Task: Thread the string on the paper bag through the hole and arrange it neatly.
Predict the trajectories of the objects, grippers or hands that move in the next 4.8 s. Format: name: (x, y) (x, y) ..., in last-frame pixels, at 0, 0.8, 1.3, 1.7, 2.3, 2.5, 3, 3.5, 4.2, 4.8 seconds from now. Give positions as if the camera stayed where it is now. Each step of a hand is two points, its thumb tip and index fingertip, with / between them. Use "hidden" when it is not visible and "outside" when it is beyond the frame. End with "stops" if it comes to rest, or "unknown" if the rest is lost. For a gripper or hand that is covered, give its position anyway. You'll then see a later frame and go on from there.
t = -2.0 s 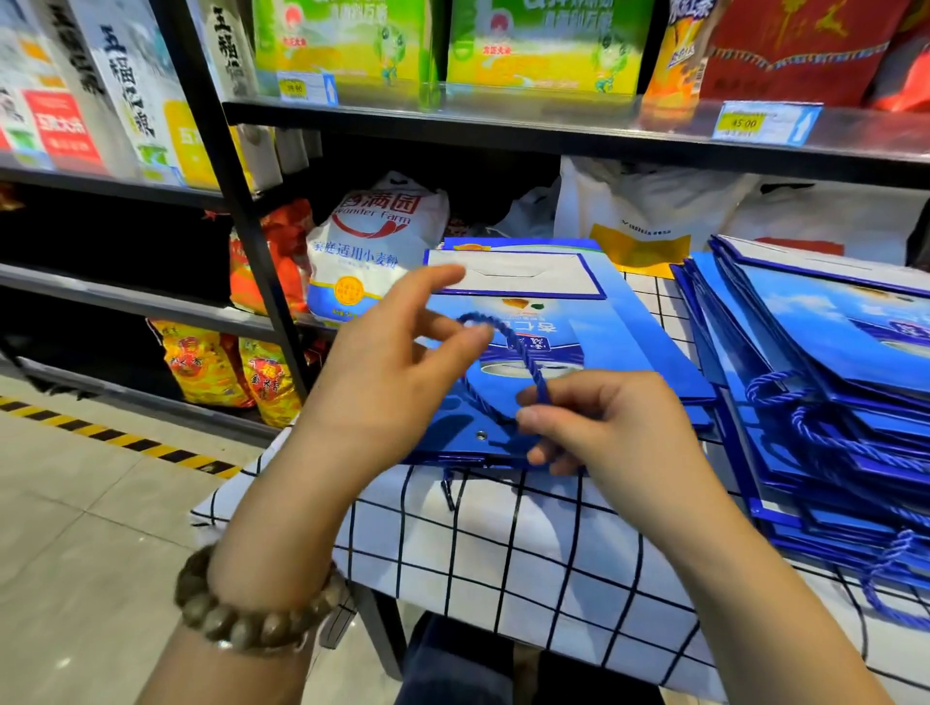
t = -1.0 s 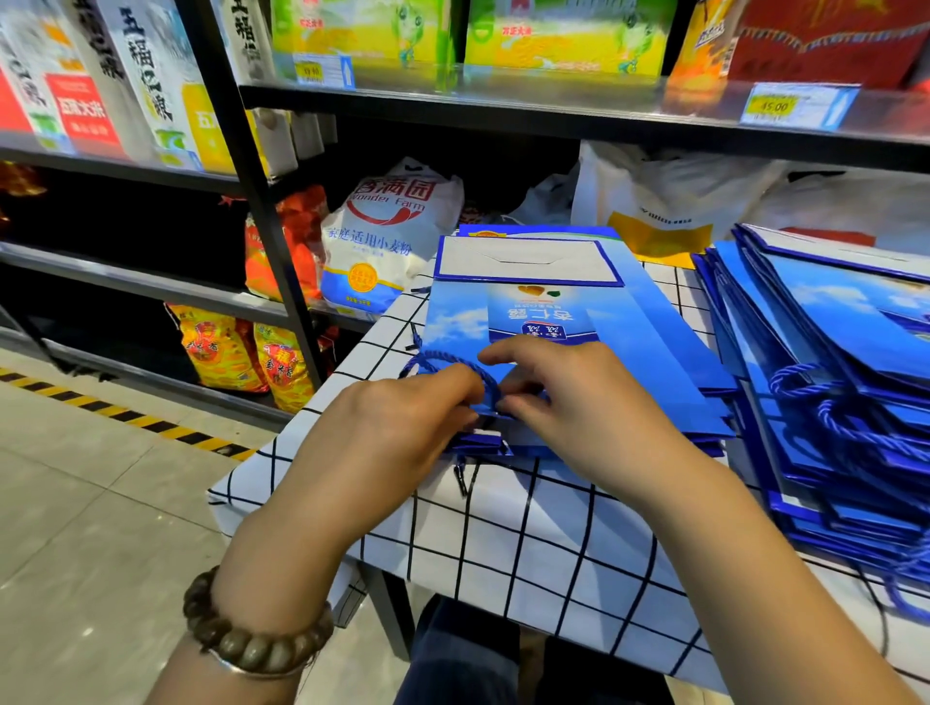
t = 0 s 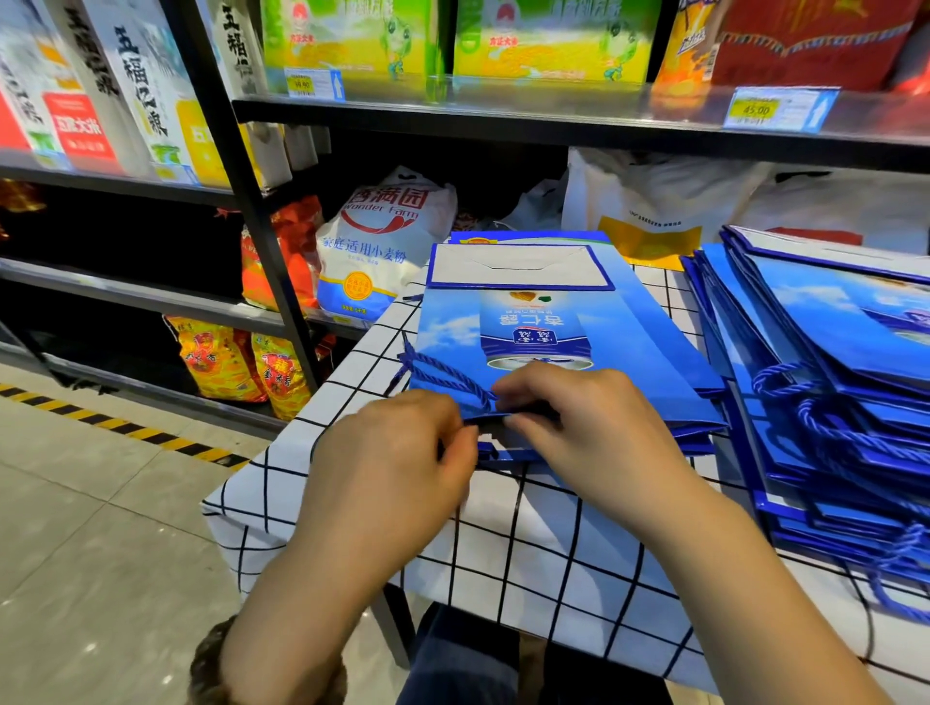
blue paper bag with rope handles: (545, 337) (551, 342) (613, 201) (565, 343) (580, 353) (580, 353) (580, 353) (580, 353) (553, 344) (549, 343)
left hand: (469, 420)/(447, 448) (510, 356)/(513, 367) (606, 429)/(561, 300) (500, 459)/(510, 419) (507, 399)/(533, 391) (529, 327)/(574, 317) (515, 353)/(538, 368) (490, 388)/(492, 391) (487, 454)/(480, 407) (469, 437)/(462, 415)
right hand: (504, 411)/(487, 394) (487, 464)/(512, 442) (719, 251)/(693, 271) (656, 416)/(660, 408) (543, 446)/(539, 453) (457, 453)/(468, 453) (559, 320)/(563, 350) (507, 395)/(510, 396) (494, 396)/(507, 392) (473, 398)/(491, 407)

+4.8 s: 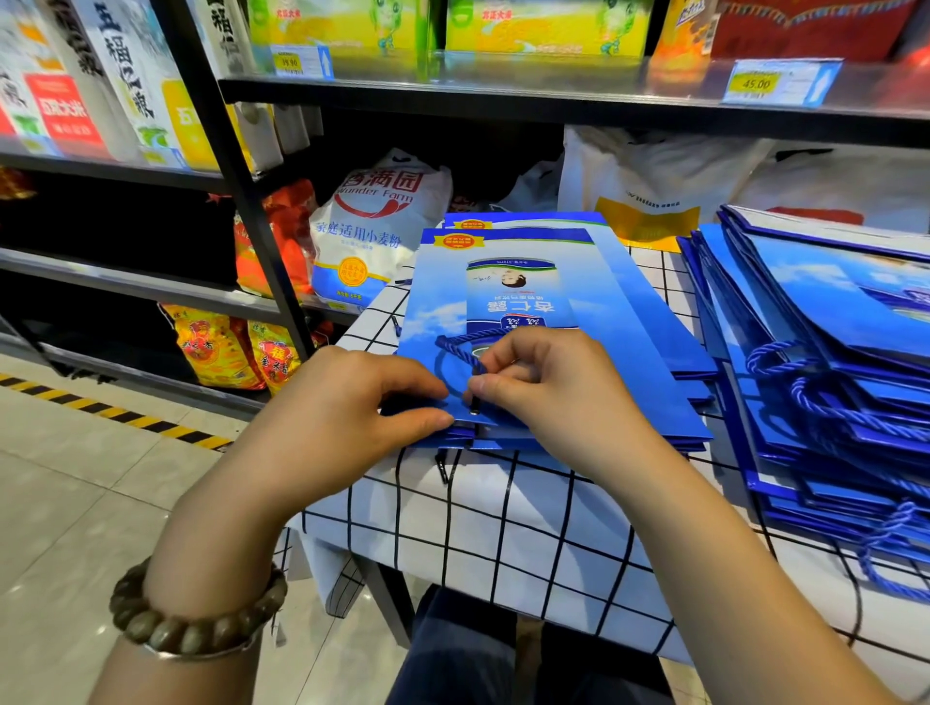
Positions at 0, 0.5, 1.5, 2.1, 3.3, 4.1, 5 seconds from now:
blue paper bag with rope handles: (535, 320) (538, 320) (529, 332) (536, 344) (539, 345) outside outside
left hand: (458, 418)/(452, 397) (426, 381)/(432, 373) (444, 406)/(446, 437) (465, 402)/(435, 463) (430, 354)/(398, 394) (805, 146)/(730, 216) outside
right hand: (463, 379)/(481, 388) (492, 406)/(459, 387) (482, 391)/(453, 367) (486, 420)/(482, 414) (629, 364)/(657, 366) outside outside

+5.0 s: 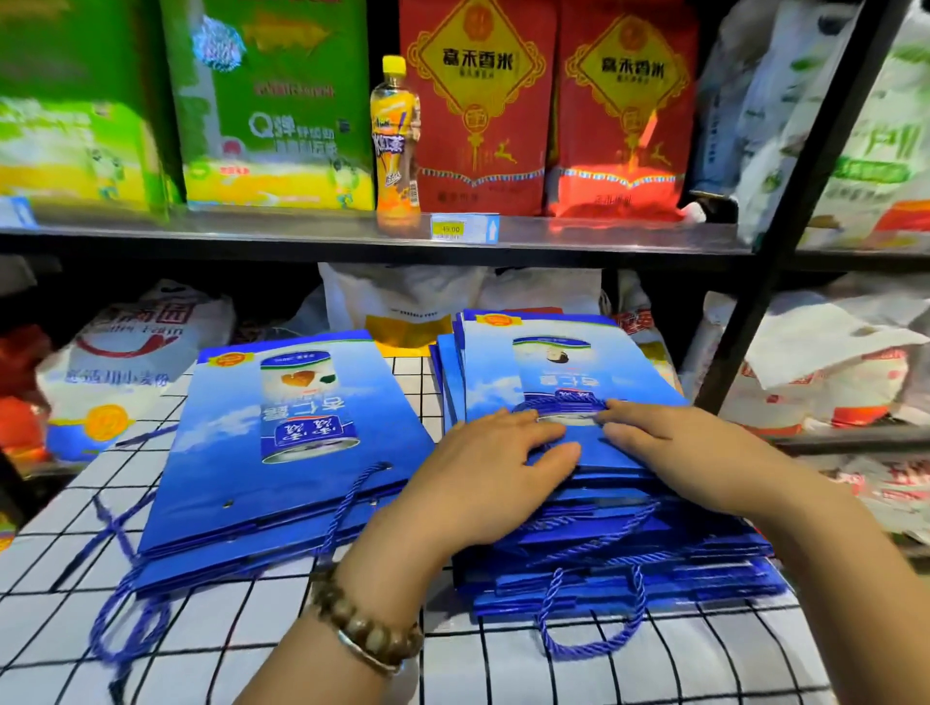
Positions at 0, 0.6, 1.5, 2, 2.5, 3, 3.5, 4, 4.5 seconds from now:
blue paper bag with rope handles: (570, 385) (544, 397) (411, 403) stops
blue paper bag with rope handles: (291, 436) (291, 436) (260, 474) (210, 505) (169, 533) (169, 533) (169, 533) (172, 524) (143, 528)
left hand: (575, 443)/(571, 415) (503, 479)/(507, 412) (191, 632)/(209, 536) (270, 620)/(269, 581) (210, 500)/(198, 528) (200, 485)/(192, 502) (114, 575)/(116, 582) (105, 653)/(111, 592) (26, 667)/(73, 650)
right hand: (594, 416)/(577, 396) (595, 412)/(603, 385) (276, 537)/(277, 544) (266, 519)/(261, 514) (185, 661)/(186, 656) (55, 672)/outside (119, 565)/(104, 578) (157, 582)/(118, 585) (150, 558)/(108, 574)

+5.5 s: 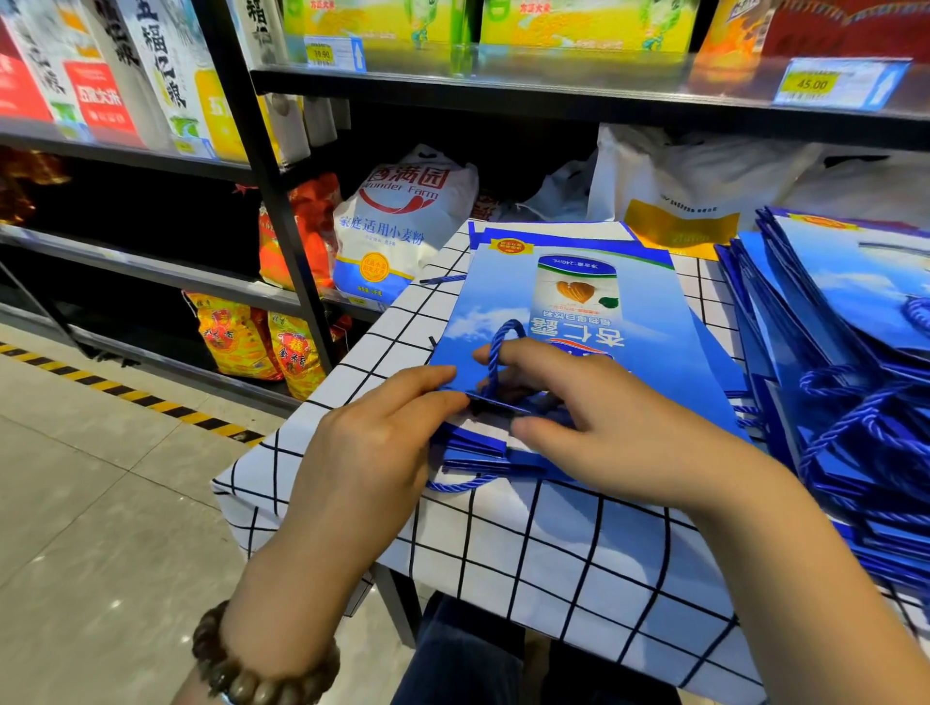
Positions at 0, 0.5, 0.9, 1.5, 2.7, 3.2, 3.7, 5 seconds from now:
blue paper bag with rope handles: (581, 342) (596, 343) (600, 337) (611, 335) (657, 220) (614, 319) (603, 352) (596, 349)
left hand: (422, 417)/(456, 399) (478, 413)/(465, 431) (478, 387)/(476, 416) (499, 435)/(463, 454) (619, 420)/(592, 311) (546, 424)/(568, 359) (518, 468)/(500, 445) (499, 447)/(492, 440)
right hand: (508, 409)/(469, 371) (501, 397)/(462, 333) (521, 407)/(476, 287) (467, 365)/(480, 380) (719, 220)/(673, 249) (685, 382)/(682, 399) (566, 442)/(568, 453) (518, 383)/(525, 380)

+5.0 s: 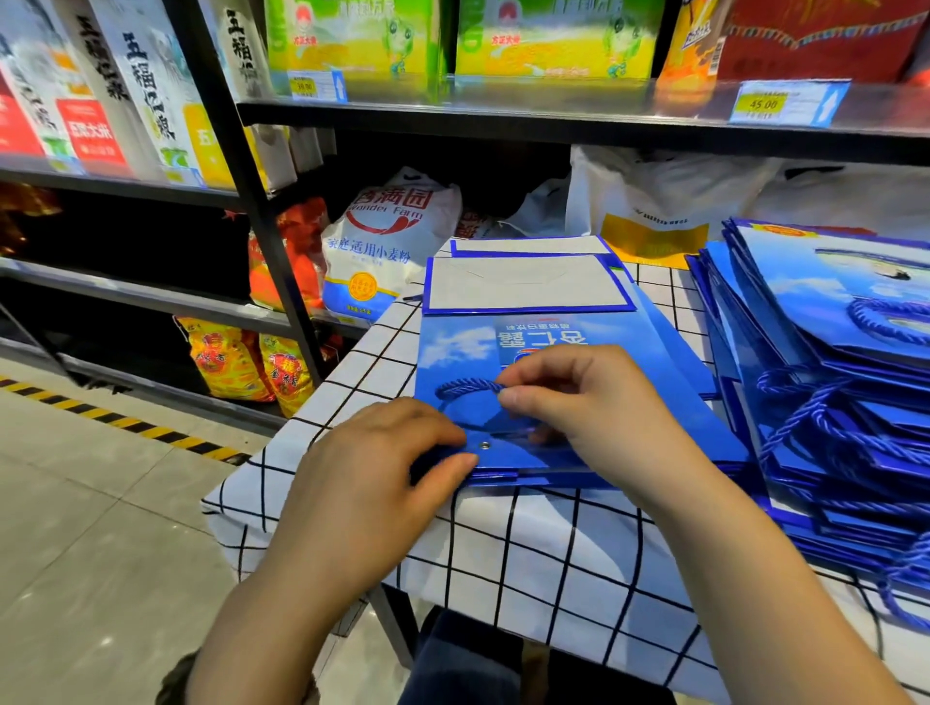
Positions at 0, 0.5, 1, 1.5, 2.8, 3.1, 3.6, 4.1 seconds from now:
blue paper bag with rope handles: (552, 356) (547, 352) (546, 357) (547, 354) (559, 368) (545, 350) (500, 271) (594, 60)
left hand: (473, 453)/(470, 448) (463, 462)/(472, 448) (438, 452)/(464, 440) (488, 428)/(448, 437) (470, 392)/(473, 398) (417, 431)/(467, 381) (337, 275)/(351, 263) (466, 89)/outside
right hand: (491, 392)/(496, 389) (485, 412)/(472, 402) (492, 414)/(474, 417) (482, 416)/(456, 423) (514, 509)/(509, 465) (543, 423)/(547, 430) (628, 339)/(764, 222) (762, 76)/(796, 91)

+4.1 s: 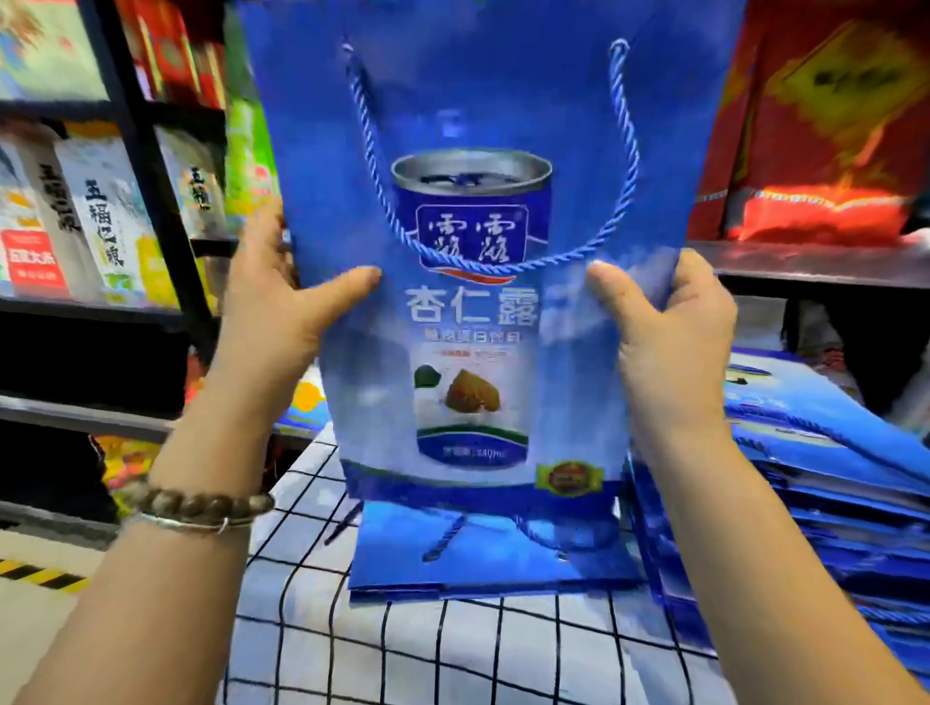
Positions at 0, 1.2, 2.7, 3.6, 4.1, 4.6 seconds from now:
blue paper bag with rope handles: (480, 247) (752, 424) (754, 400) (719, 406) stops
blue paper bag with rope handles: (487, 549) (487, 549) (495, 461) (450, 477) (438, 476) (468, 467)
left hand: (383, 273)/(342, 214) (685, 381)/(638, 365) (522, 631)/(520, 509) (435, 571)/(443, 591) (508, 524)/(492, 541) (409, 430)/(472, 454)
right hand: (585, 269)/(608, 278) (799, 404)/(835, 385) (654, 450)/(606, 410) (561, 542)/(515, 515) (466, 419)/(457, 428) (406, 542)/(407, 564)

